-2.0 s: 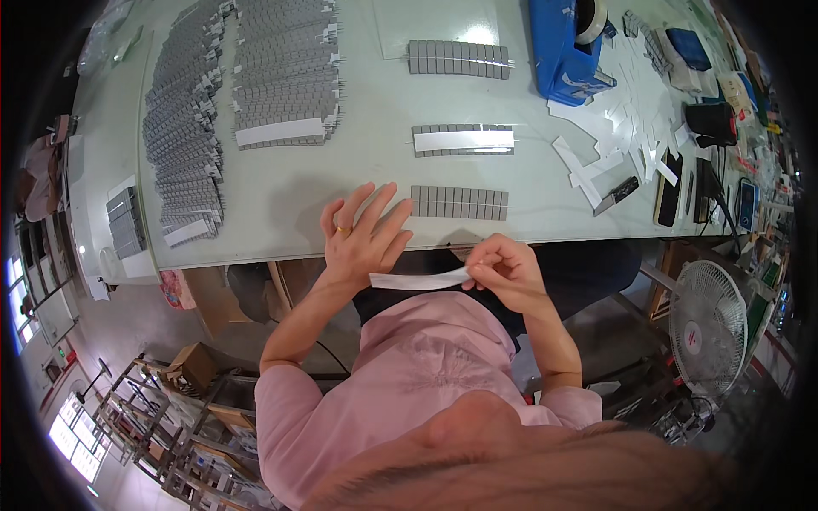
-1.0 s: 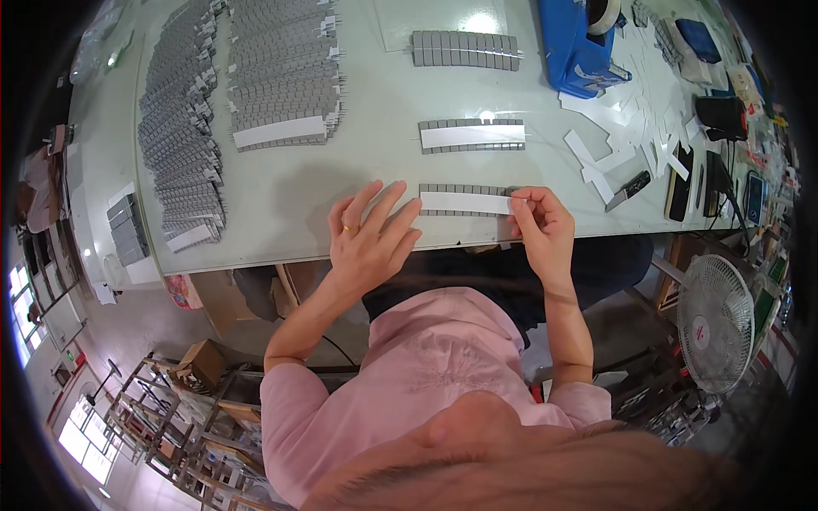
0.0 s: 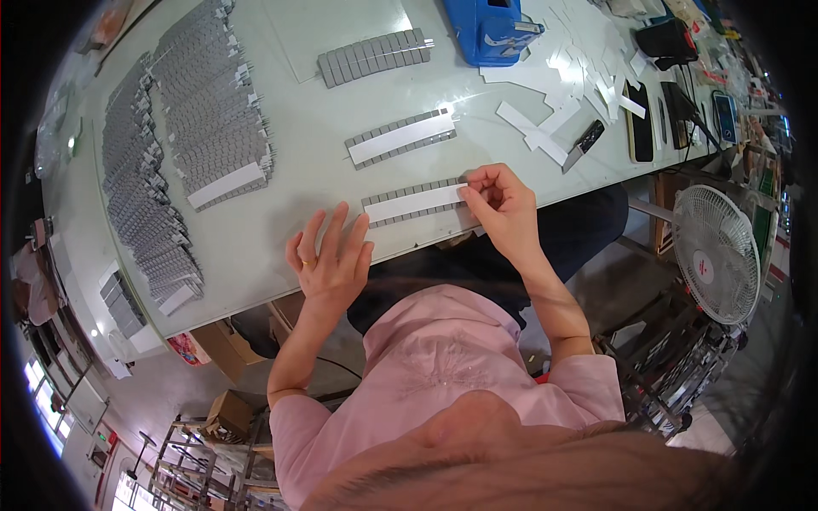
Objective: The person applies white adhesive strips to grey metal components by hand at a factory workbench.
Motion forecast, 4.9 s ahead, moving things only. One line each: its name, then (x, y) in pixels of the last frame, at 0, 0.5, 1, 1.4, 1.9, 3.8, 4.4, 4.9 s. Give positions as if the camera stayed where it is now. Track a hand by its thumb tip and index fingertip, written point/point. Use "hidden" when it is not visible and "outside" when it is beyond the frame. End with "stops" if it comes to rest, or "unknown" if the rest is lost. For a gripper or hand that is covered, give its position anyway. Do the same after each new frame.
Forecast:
piece of clear tape: hidden hidden hidden hidden hidden (529, 88) (524, 87) (416, 214)
left hand: (362, 240)/(364, 220) (364, 243)/(368, 224) (396, 245)/(402, 226) (396, 245)/(401, 226) (381, 252)/(381, 232) (497, 45)/(501, 47) (513, 50)/(506, 52) (372, 230)/(363, 220)
right hand: (464, 190)/(469, 180) (463, 199)/(467, 193) (418, 229)/(413, 221) (416, 230)/(413, 219) (401, 236)/(392, 228) (533, 118)/(536, 116) (538, 126)/(541, 123) (473, 214)/(468, 207)

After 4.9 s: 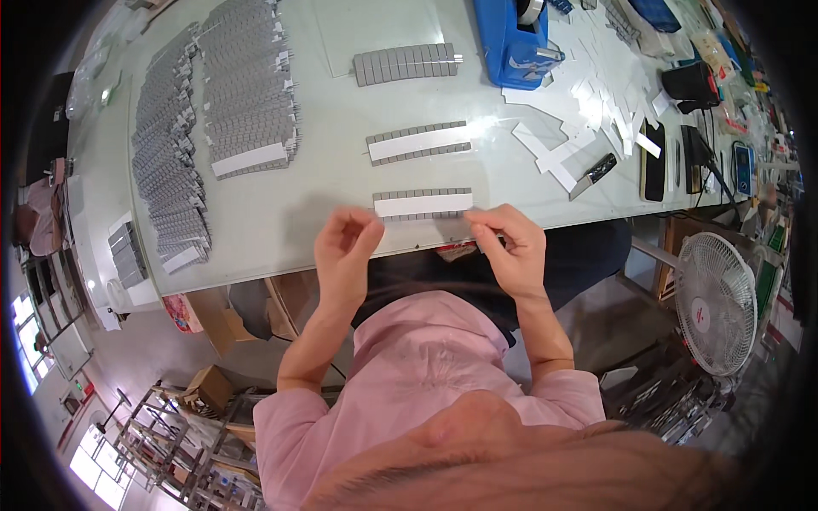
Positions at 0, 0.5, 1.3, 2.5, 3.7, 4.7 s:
white paper strip: (423, 204) (423, 204) (422, 205) (424, 248) (436, 137) (257, 155)
grey segmented metal strip: (423, 204) (423, 204) (422, 205) (424, 248) (436, 137) (259, 159)
left hand: (378, 224)/(371, 214) (379, 229)/(369, 228) (380, 220)/(362, 213) (404, 254)/(413, 234) (452, 208)/(425, 135) (250, 185)/(250, 156)
right hand: (476, 225)/(472, 218) (470, 215)/(480, 213) (478, 213)/(486, 205) (505, 239)/(507, 216) (477, 168)/(481, 139) (508, 175)/(508, 151)

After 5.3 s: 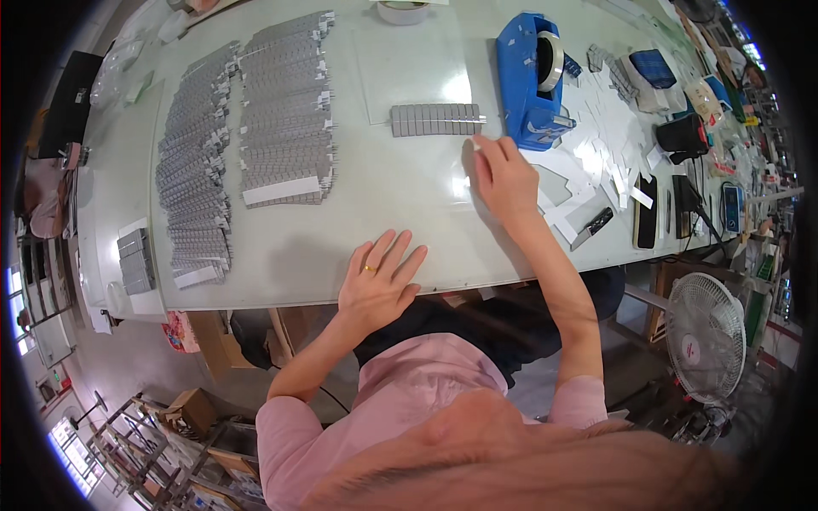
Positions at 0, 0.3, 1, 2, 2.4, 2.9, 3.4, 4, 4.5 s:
grey segmented metal strip: (436, 120) (436, 120) (437, 118) (453, 239) stops
white paper strip: (559, 220) (559, 220) (559, 220) (559, 220) (559, 220) (563, 245) (443, 247) stops
right hand: (480, 156)/(476, 139) (491, 130)/(492, 126) (492, 133)/(491, 129) (451, 265)/(449, 239) (539, 267)/(562, 237) (576, 271)/(578, 265) (483, 238)/(478, 235) stops

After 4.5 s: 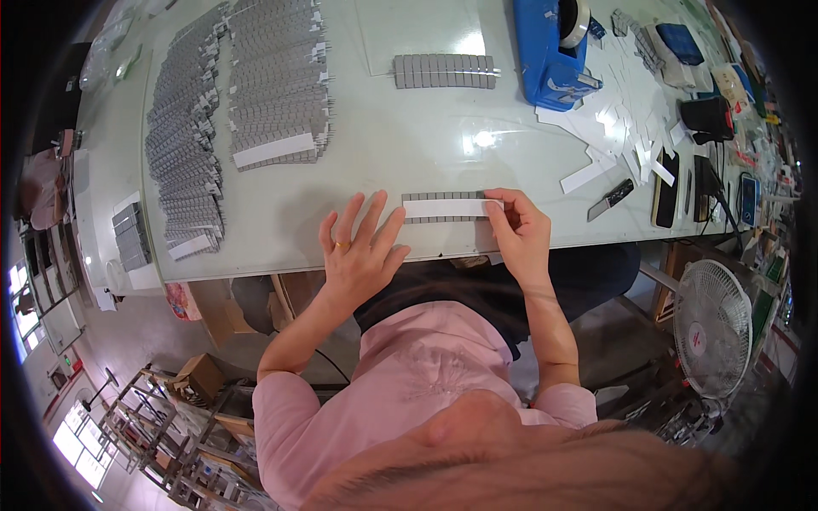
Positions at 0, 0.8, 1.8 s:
left hand: (399, 244)/(400, 212) (402, 273)/(397, 233) (565, 112)/(561, 112)
right hand: (491, 204)/(487, 198) (594, 115)/(600, 105) (572, 180)/(575, 177)

